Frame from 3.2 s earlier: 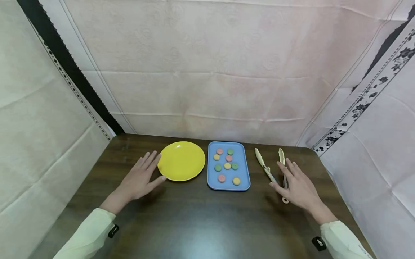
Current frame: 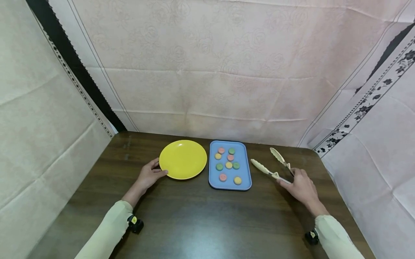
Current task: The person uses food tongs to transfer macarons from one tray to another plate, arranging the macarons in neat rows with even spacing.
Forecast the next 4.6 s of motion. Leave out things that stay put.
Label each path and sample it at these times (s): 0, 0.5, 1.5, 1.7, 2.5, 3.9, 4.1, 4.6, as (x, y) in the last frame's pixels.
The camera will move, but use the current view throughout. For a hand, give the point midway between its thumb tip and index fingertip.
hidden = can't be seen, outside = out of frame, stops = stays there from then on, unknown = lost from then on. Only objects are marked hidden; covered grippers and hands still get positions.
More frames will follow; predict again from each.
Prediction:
cream food tongs: (282, 171) (288, 170) (272, 181) (270, 183) (267, 182) (242, 153) (231, 151) (209, 148)
yellow macaron: (237, 181) (237, 181) (237, 181) (237, 181) (237, 181) (215, 145) (206, 143) (185, 143)
right hand: (283, 174) (291, 174) (274, 185) (273, 186) (271, 185) (244, 157) (233, 153) (211, 151)

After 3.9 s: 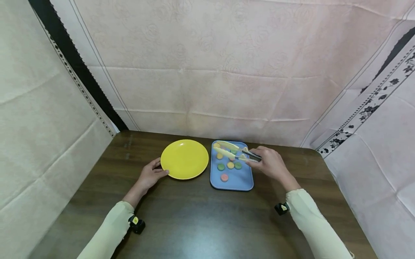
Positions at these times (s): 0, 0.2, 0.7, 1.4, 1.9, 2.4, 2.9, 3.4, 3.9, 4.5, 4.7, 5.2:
cream food tongs: (244, 153) (233, 151) (211, 148) (199, 152) (196, 153) (207, 151) (239, 156) (263, 170) (265, 175) stops
yellow macaron: (217, 145) (207, 143) (187, 143) (178, 148) stops
right hand: (246, 157) (235, 154) (212, 151) (202, 154) (200, 156) (209, 155) (241, 159) (264, 174) (267, 180) stops

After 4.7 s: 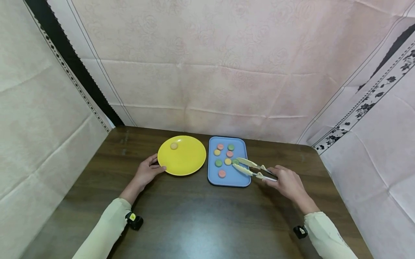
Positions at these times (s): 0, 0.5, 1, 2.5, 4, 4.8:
cream food tongs: (261, 172) (262, 172) (256, 162) (207, 147) (236, 152) (255, 174)
green macaron: (235, 162) (235, 160) (230, 150) (184, 141) (182, 146) (182, 146)
right hand: (264, 176) (264, 177) (258, 166) (208, 150) (239, 156) (257, 178)

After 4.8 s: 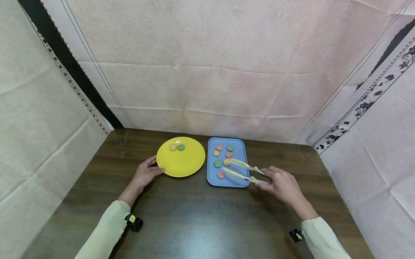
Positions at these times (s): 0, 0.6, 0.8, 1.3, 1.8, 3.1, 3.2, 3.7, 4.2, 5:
cream food tongs: (254, 174) (251, 179) (250, 180) (250, 181) (245, 168) (213, 150) (213, 150) (211, 150) (229, 147) (254, 167)
pink macaron: (221, 175) (221, 175) (221, 175) (221, 174) (216, 159) (191, 145) stops
right hand: (257, 179) (253, 184) (253, 184) (252, 184) (247, 171) (215, 152) (214, 152) (213, 152) (230, 150) (257, 171)

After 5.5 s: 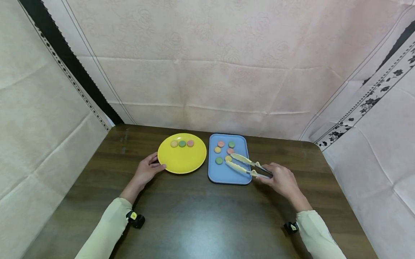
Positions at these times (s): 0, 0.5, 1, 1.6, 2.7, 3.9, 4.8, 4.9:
cream food tongs: (255, 169) (254, 169) (250, 163) (219, 151) (196, 153) (244, 158) (246, 171) (245, 170)
yellow macaron: (228, 158) (228, 159) (224, 153) (193, 144) (174, 150) stops
right hand: (258, 174) (256, 173) (252, 167) (221, 153) (199, 156) (245, 163) (248, 175) (248, 175)

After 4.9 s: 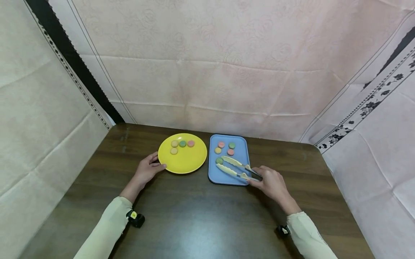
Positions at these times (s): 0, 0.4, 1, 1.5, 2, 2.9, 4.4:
cream food tongs: (246, 171) (245, 171) (237, 158) (220, 151) (210, 153) (210, 154) (256, 161)
green macaron: (219, 160) (220, 160) (209, 147) (194, 143) (185, 146) (183, 151) (183, 151)
right hand: (248, 176) (247, 175) (238, 162) (221, 155) (211, 156) (211, 157) (257, 165)

